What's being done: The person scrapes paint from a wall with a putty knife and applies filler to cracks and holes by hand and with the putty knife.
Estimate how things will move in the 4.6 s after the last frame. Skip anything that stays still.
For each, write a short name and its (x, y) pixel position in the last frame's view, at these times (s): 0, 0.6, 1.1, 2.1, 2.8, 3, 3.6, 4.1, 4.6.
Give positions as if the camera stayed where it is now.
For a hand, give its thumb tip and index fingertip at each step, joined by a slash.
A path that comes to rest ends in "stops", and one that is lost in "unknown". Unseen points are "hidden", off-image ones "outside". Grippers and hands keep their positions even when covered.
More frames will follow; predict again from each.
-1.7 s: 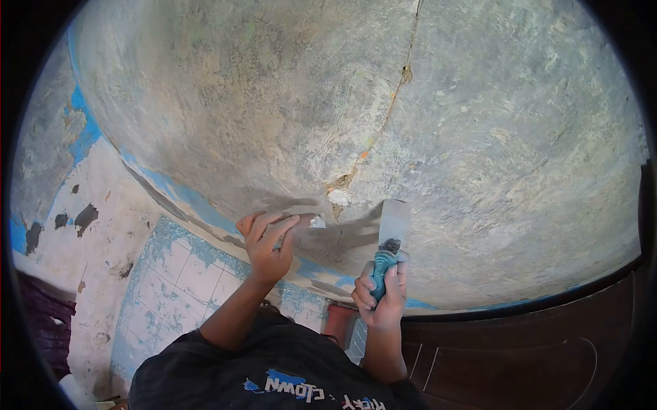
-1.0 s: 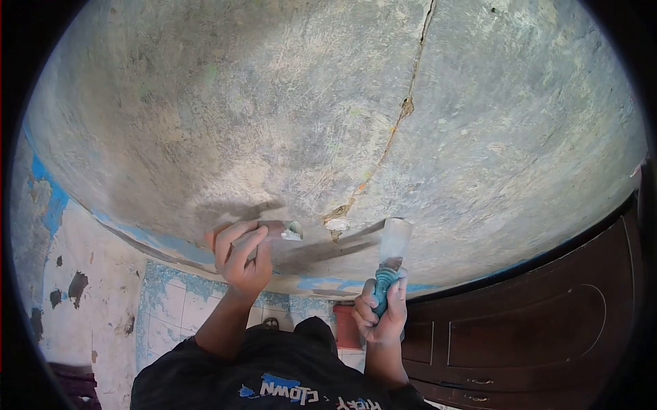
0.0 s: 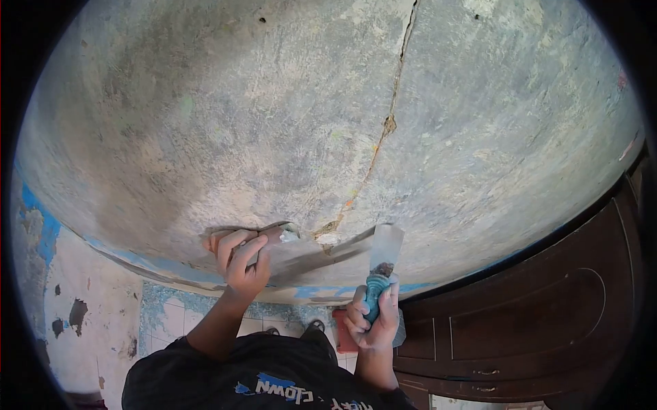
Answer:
putty knife with teal handle: (382, 272) (385, 268) (378, 273) (390, 266) (399, 268) (397, 269) (401, 269) stops
right hand: (389, 293)/(383, 274) (391, 290)/(384, 274) (386, 291)/(377, 280) (397, 283)/(387, 261) (405, 285)/(401, 273) (403, 286)/(397, 274) (406, 286)/(399, 277) stops

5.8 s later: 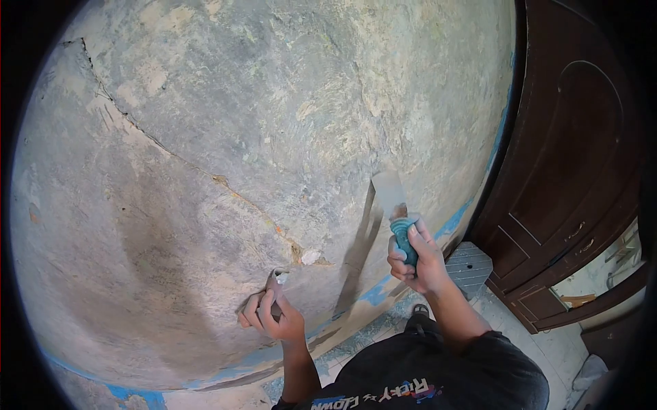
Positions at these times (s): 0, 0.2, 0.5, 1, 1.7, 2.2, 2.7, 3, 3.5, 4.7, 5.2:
putty knife with teal handle: (398, 214) (399, 212) (400, 216) (400, 216) (445, 193) (445, 190) (443, 190) (441, 195) (440, 198) (406, 216) (400, 208)
rolled reddish-brown sandpaper: (269, 290) (269, 289) (268, 290) (264, 301) (373, 192) (387, 193) (391, 191) (378, 185) (382, 189) (316, 268) (290, 274)
left hand: (273, 290)/(274, 293) (274, 292)/(269, 292) (274, 290)/(273, 293) (268, 297)/(257, 298) (379, 197)/(389, 185) (391, 195)/(397, 183) (392, 190)/(400, 180) (380, 183)/(388, 171) (385, 186)/(390, 176) (317, 268)/(313, 259) (296, 273)/(283, 271)
right hand: (411, 226)/(399, 224) (412, 224)/(399, 223) (413, 227)/(400, 227) (411, 226)/(401, 226) (454, 200)/(445, 197) (456, 194)/(446, 193) (453, 195)/(441, 194) (451, 200)/(438, 197) (450, 202)/(440, 202) (419, 219)/(401, 220) (413, 216)/(397, 217)

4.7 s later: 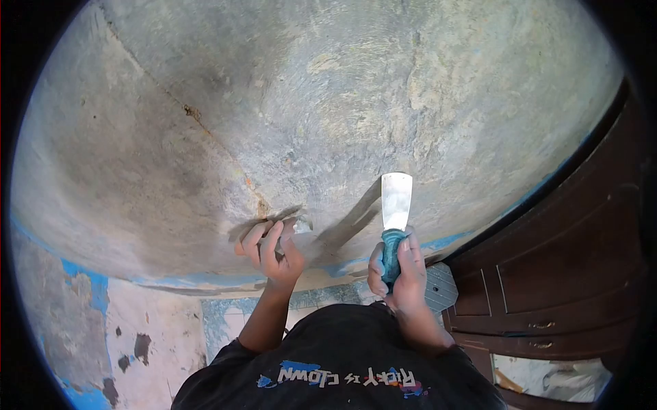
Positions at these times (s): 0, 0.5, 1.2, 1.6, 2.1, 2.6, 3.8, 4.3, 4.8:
putty knife with teal handle: (394, 228) (392, 218) (391, 219) (390, 220) (390, 221) (391, 215) (394, 222) (392, 221) (394, 212)
rolled reddish-brown sandpaper: (279, 232) (250, 228) (246, 221) (246, 221) (246, 222) (246, 224) (247, 221) stops
left hand: (281, 232)/(279, 222) (257, 229)/(243, 221) (253, 222)/(242, 220) stops
right hand: (406, 239)/(388, 229) (401, 234)/(384, 225) (399, 235)/(384, 225) (394, 235)/(382, 225) (393, 237)/(382, 226) (394, 234)/(382, 222) (397, 238)/(384, 230) (392, 238)/(381, 230) (392, 232)/(383, 219)

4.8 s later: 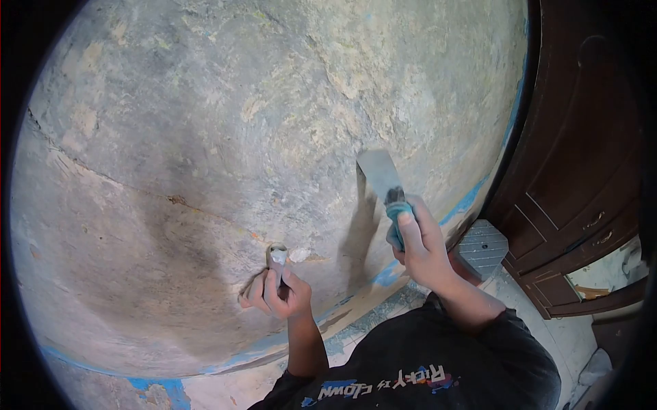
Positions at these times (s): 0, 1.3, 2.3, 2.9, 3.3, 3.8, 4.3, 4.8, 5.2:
putty knife with teal handle: (394, 197) (404, 190) (411, 177) (439, 162) (452, 153) (460, 156) (461, 158) (455, 165) (418, 208)
rolled reddish-brown sandpaper: (273, 268) (276, 268) (275, 268) (332, 175) (348, 177) (365, 188) (370, 210) (382, 221) (303, 286)
left hand: (281, 268)/(269, 271) (283, 266)/(274, 270) (278, 268)/(266, 270) (344, 173)/(354, 161) (358, 174)/(365, 171) (370, 184)/(380, 181) (373, 203)/(382, 207) (390, 221)/(394, 215) (310, 284)/(305, 282)
right hand: (401, 215)/(388, 209) (408, 204)/(397, 195) (423, 190)/(410, 185) (449, 173)/(435, 166) (463, 162)/(448, 157) (470, 163)/(458, 160) (471, 162)/(458, 164) (466, 175)/(450, 173) (432, 226)/(421, 208)

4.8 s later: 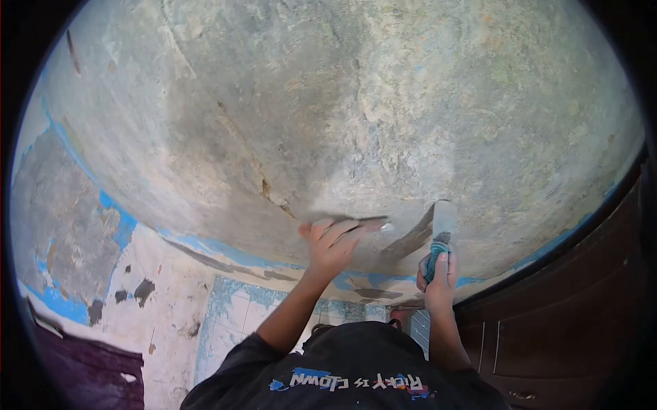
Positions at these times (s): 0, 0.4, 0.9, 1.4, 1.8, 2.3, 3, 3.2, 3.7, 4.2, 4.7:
putty knife with teal handle: (441, 239) (382, 241) (350, 221) (355, 221) (345, 220) (356, 212) (343, 212) (365, 210) (353, 210) (357, 205) (352, 208)
rolled reddish-brown sandpaper: (349, 227) (264, 221) (236, 201) (240, 200) stops
left hand: (355, 232)/(360, 229) (270, 224)/(267, 219) (239, 201)/(236, 200) (246, 199)/(240, 201) (246, 200)/(241, 203) (245, 200)/(240, 203) (247, 199)/(241, 203) stops
right hand: (442, 252)/(433, 242) (380, 262)/(385, 243) (344, 243)/(351, 223) (344, 242)/(353, 223) (337, 244)/(344, 224) (343, 238)/(353, 217) (333, 235)/(343, 218) (349, 234)/(363, 216) (340, 233)/(353, 216) (342, 227)/(358, 211) (335, 230)/(353, 214)

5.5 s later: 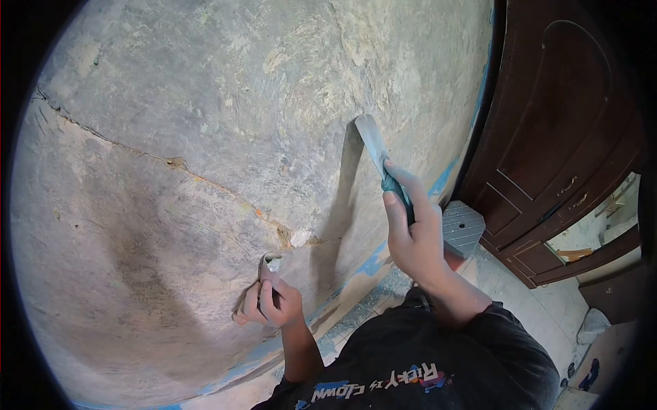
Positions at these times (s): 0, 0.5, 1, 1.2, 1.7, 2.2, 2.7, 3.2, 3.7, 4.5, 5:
putty knife with teal handle: (384, 166) (381, 189) (395, 183) (424, 169) (452, 128) (452, 128) (449, 130) (449, 129) (449, 130) (449, 130) (445, 139)
rolled reddish-brown sandpaper: (263, 279) (262, 280) (277, 282) (304, 263) (364, 147) (367, 148) (364, 159) (364, 153) (358, 145) (360, 142) (373, 134)
left hand: (268, 274)/(266, 282) (269, 275)/(263, 280) (284, 279)/(269, 282) (312, 260)/(298, 261) (368, 152)/(381, 137) (367, 143)/(377, 139) (369, 152)/(372, 141) (372, 142)/(373, 138) (368, 141)/(371, 134) (366, 141)/(369, 129) (376, 135)/(383, 122)
right hand: (390, 199)/(388, 171) (385, 218)/(384, 189) (403, 205)/(399, 180) (433, 184)/(427, 164) (460, 141)/(450, 128) (460, 138)/(448, 127) (458, 140)/(446, 129) (456, 139)/(448, 123) (456, 139)/(446, 125) (457, 142)/(445, 130) (454, 151)/(440, 137)

